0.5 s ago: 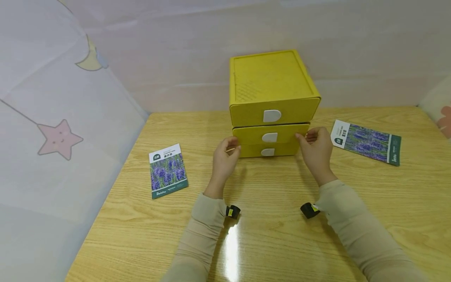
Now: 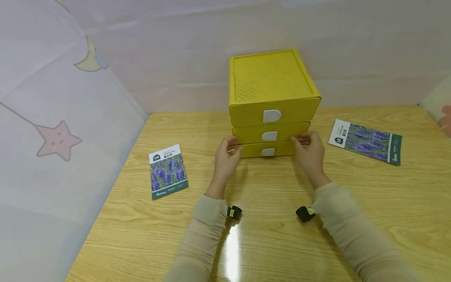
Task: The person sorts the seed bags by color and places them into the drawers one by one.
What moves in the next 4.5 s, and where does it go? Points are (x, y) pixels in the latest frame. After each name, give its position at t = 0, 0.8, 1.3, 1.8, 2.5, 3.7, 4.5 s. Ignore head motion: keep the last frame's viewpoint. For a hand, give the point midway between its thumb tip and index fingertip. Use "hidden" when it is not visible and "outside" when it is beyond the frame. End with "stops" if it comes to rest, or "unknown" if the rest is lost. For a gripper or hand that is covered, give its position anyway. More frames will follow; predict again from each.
yellow drawer with white handle: (268, 150) (268, 150) (267, 150) (268, 151) (269, 154) (270, 158) (271, 160)
left hand: (245, 143) (241, 147) (242, 148) (241, 150) (241, 153) (232, 158) (206, 162)
right hand: (303, 137) (281, 150) (278, 151) (279, 153) (279, 157) (280, 164) (281, 167)

